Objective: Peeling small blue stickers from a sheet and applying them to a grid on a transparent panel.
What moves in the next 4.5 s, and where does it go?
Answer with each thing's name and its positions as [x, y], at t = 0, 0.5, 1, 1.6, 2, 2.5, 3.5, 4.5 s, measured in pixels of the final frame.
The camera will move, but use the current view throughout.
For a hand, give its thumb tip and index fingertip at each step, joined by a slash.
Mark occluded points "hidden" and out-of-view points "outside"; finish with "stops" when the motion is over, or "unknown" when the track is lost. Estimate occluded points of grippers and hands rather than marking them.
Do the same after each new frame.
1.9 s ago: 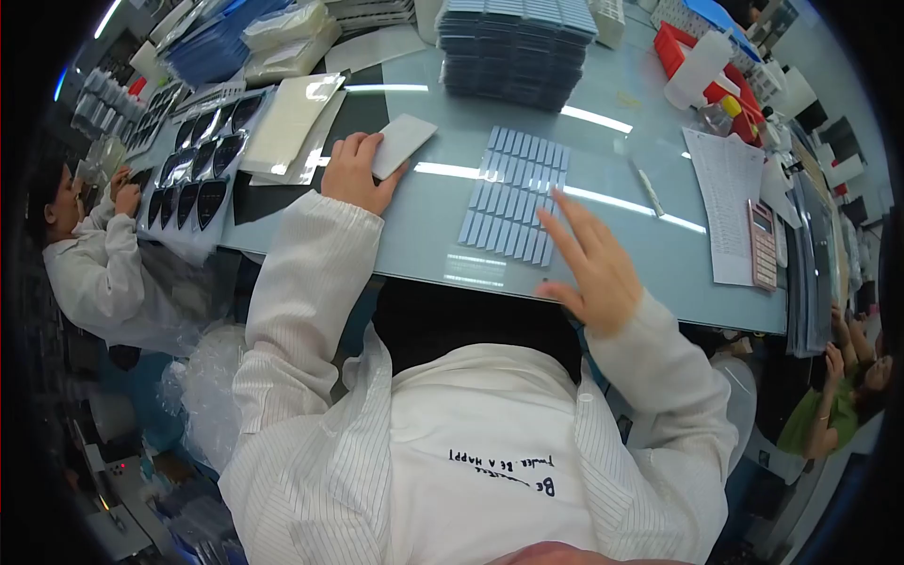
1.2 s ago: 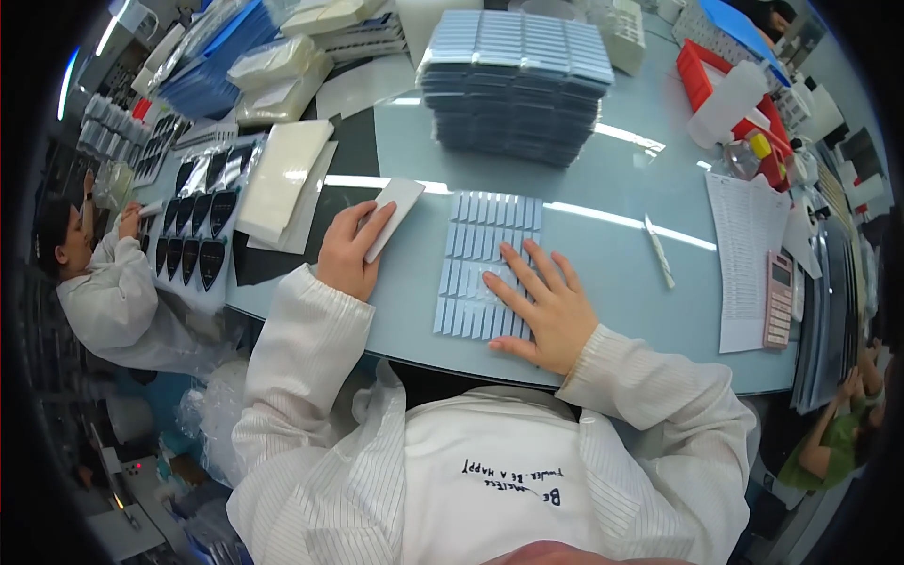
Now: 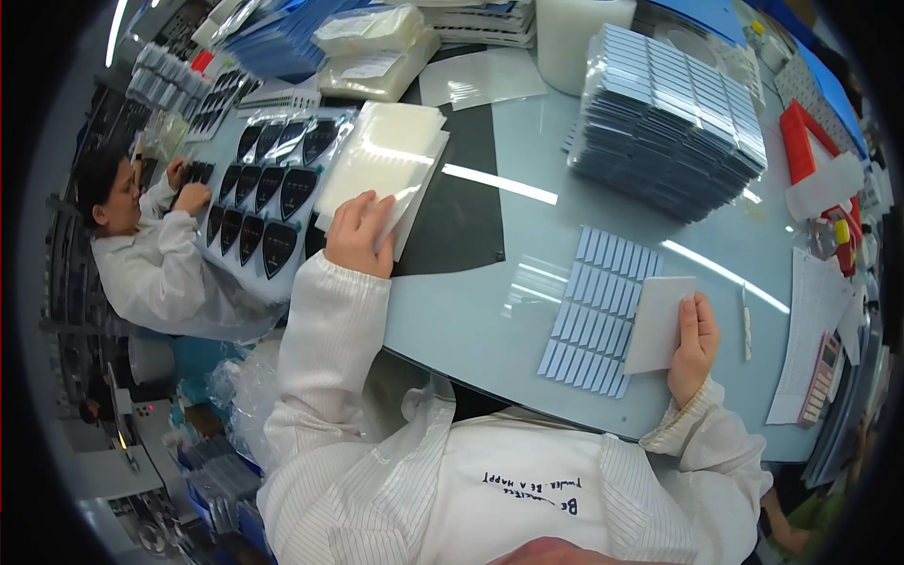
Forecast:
white cloth-wrapped scraper: [660, 325] [710, 316] stops
white translucent backing paper: [420, 191] [459, 213] [618, 350] [531, 415] [523, 425] [520, 422] [530, 359] [470, 246]
clear transfer film: hidden [462, 216] [619, 351] [533, 416] [523, 425] [522, 423] [595, 332] [785, 310]
left hand: [389, 228]/[384, 203] [401, 253]/[405, 238] [548, 447]/[565, 409] [569, 398]/[596, 347] [572, 398]/[600, 378] [558, 391]/[575, 366] [527, 373]/[520, 345] [432, 234]/[406, 213]
right hand: [687, 301]/[670, 296] [731, 295]/[737, 281] [636, 392]/[625, 370] [575, 436]/[557, 409] [568, 437]/[552, 409] [569, 430]/[562, 393] [631, 404]/[641, 380] [776, 362]/[777, 358]

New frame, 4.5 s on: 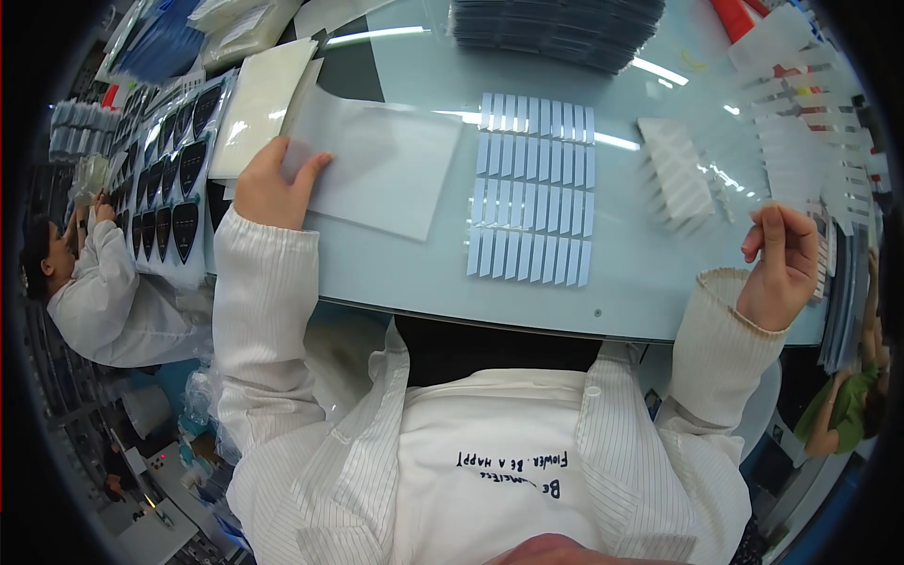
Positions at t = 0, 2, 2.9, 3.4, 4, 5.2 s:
white cloth-wrapped scraper: [678, 172] [538, 253] [465, 404] [468, 360] stops
white translucent backing paper: [376, 164] [369, 195] stops
clear transfer film: [763, 148] [768, 162] [556, 172] [542, 175] stops
left hand: [328, 160]/[298, 148] [472, 242]/[545, 216] [426, 394]/[441, 372] [440, 354]/[437, 346] [437, 350]/[430, 349] [434, 352]/[430, 349]
right hand: [771, 212]/[770, 208] [779, 192]/[776, 185] [618, 203]/[624, 206] stops

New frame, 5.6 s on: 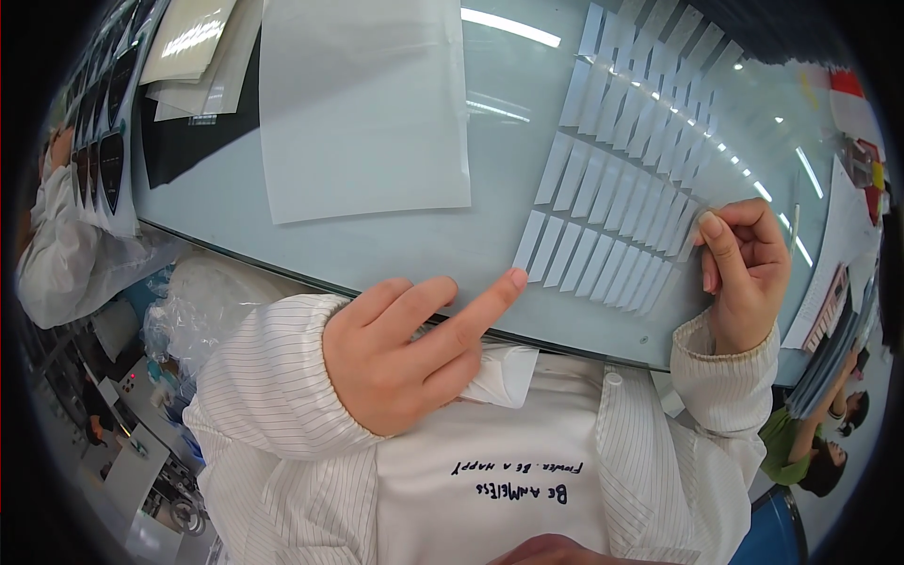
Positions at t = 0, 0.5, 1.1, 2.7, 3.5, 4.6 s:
white cloth-wrapped scraper: [487, 376] [491, 376] [499, 374] [504, 378] [507, 378] [489, 351]
left hand: [442, 348]/[427, 350] [432, 365]/[432, 349] [434, 388]/[441, 349] [456, 373]/[487, 322] [459, 381]/[500, 314] [457, 378]/[510, 342]
right hand: [709, 219]/[713, 219] [708, 219]/[713, 223] [707, 226]/[714, 227] [700, 234]/[709, 236] [700, 236]/[709, 236] [695, 219]/[701, 224]

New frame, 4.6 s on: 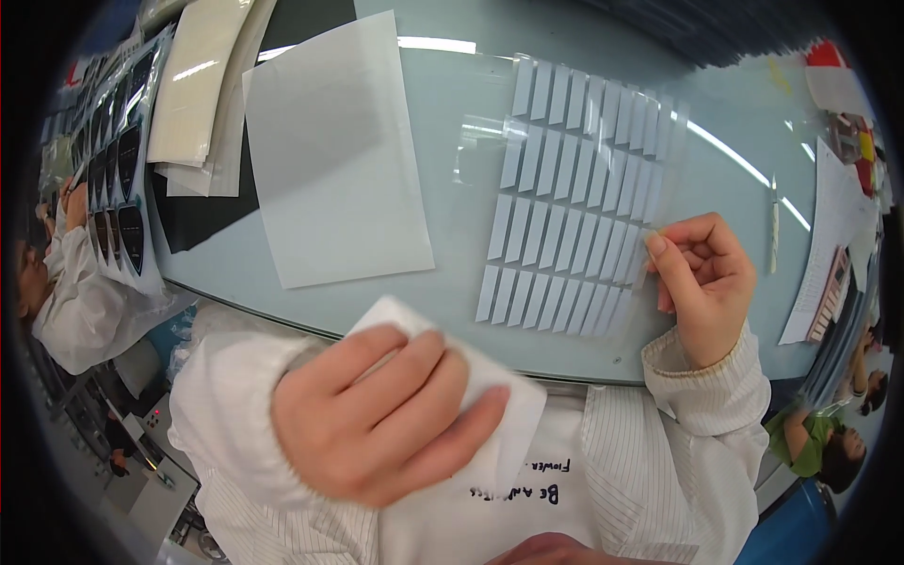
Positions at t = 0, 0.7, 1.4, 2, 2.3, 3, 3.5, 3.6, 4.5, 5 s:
white cloth-wrapped scraper: [455, 388] [591, 139] [520, 346] [658, 142] [640, 238] [645, 129] [581, 363] [602, 158] [562, 309] [496, 378]
left hand: [433, 411]/[468, 382] [526, 137]/[572, 118] [496, 354]/[511, 340] [590, 128]/[643, 125] [577, 223]/[622, 209] [609, 129]/[617, 117] [525, 322]/[580, 301] [542, 152]/[593, 140] [524, 287]/[567, 288] [448, 351]/[491, 347]
right hand: [655, 241]/[664, 243] [639, 241]/[648, 241] [639, 239]/[646, 233] [694, 198]/[694, 184] [692, 190]/[692, 173] [684, 188]/[685, 167] stops

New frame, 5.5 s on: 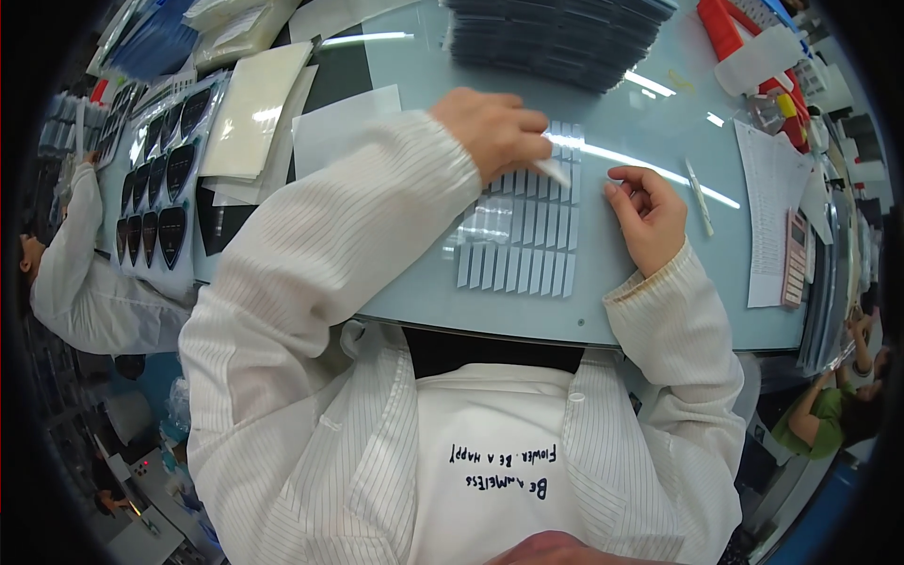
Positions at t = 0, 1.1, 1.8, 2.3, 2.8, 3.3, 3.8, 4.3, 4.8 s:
white cloth-wrapped scraper: [540, 164] [519, 312] [470, 279] [474, 280] [473, 288] [458, 290] [324, 216] stops
clear transfer film: [521, 206] [521, 206] [517, 199] [521, 196] [519, 194] [510, 193] [507, 200] [486, 225] [483, 244]
left hand: [519, 157]/[532, 148] [490, 295]/[505, 291] [449, 301]/[504, 278] [456, 314]/[505, 278] [468, 328]/[505, 280] [452, 319]/[494, 280] [473, 351]/[496, 285] [480, 350]/[495, 288] [477, 343]/[497, 288]
right hand: [610, 187]/[612, 174] [599, 183]/[605, 160] [572, 135]/[578, 112] [575, 141]/[566, 128] [553, 172]/[548, 166] [539, 176]/[546, 178] [541, 190]/[539, 183] [507, 292]/[507, 283] [502, 319]/[498, 314]

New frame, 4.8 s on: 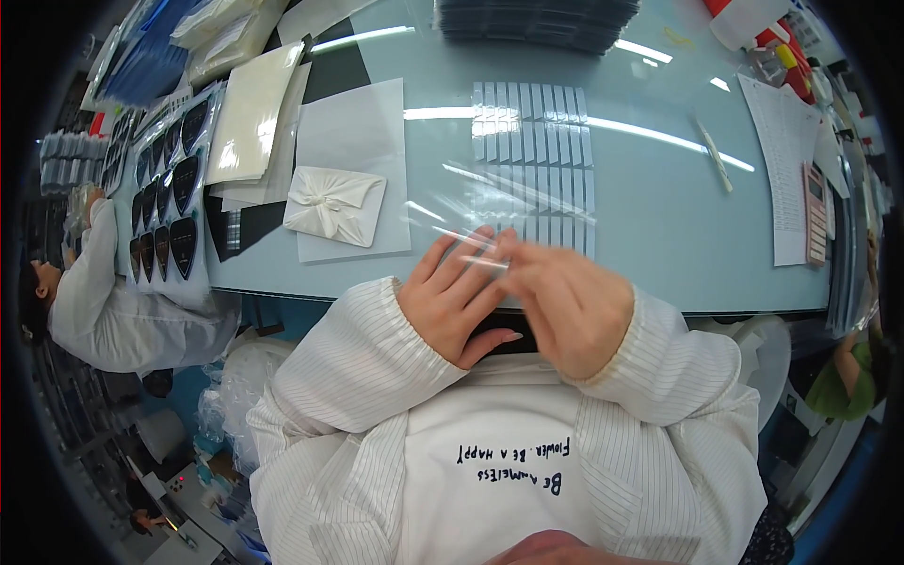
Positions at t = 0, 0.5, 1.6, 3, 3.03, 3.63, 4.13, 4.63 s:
sheet of blue stickers: [533, 168] [533, 168] [533, 168] [533, 168] [533, 168] [527, 170] [519, 194] [535, 273]
clear transfer film: [494, 215] [468, 300] [517, 294] [520, 168] [520, 168] [527, 170] [518, 194] [535, 273]
left hand: [501, 322]/[516, 263] [502, 331]/[516, 261] [466, 332]/[494, 267] [438, 269]/[448, 232] [440, 269]/[450, 231] [489, 276]/[499, 230] [387, 249]/[393, 223] [426, 237]/[437, 216]
right hand: [523, 292]/[518, 287] [467, 420]/[468, 408] [454, 414]/[461, 409] [544, 327]/[529, 273] [544, 326]/[531, 274] [541, 275]/[530, 250] [615, 294]/[744, 115] [605, 212]/[580, 174]

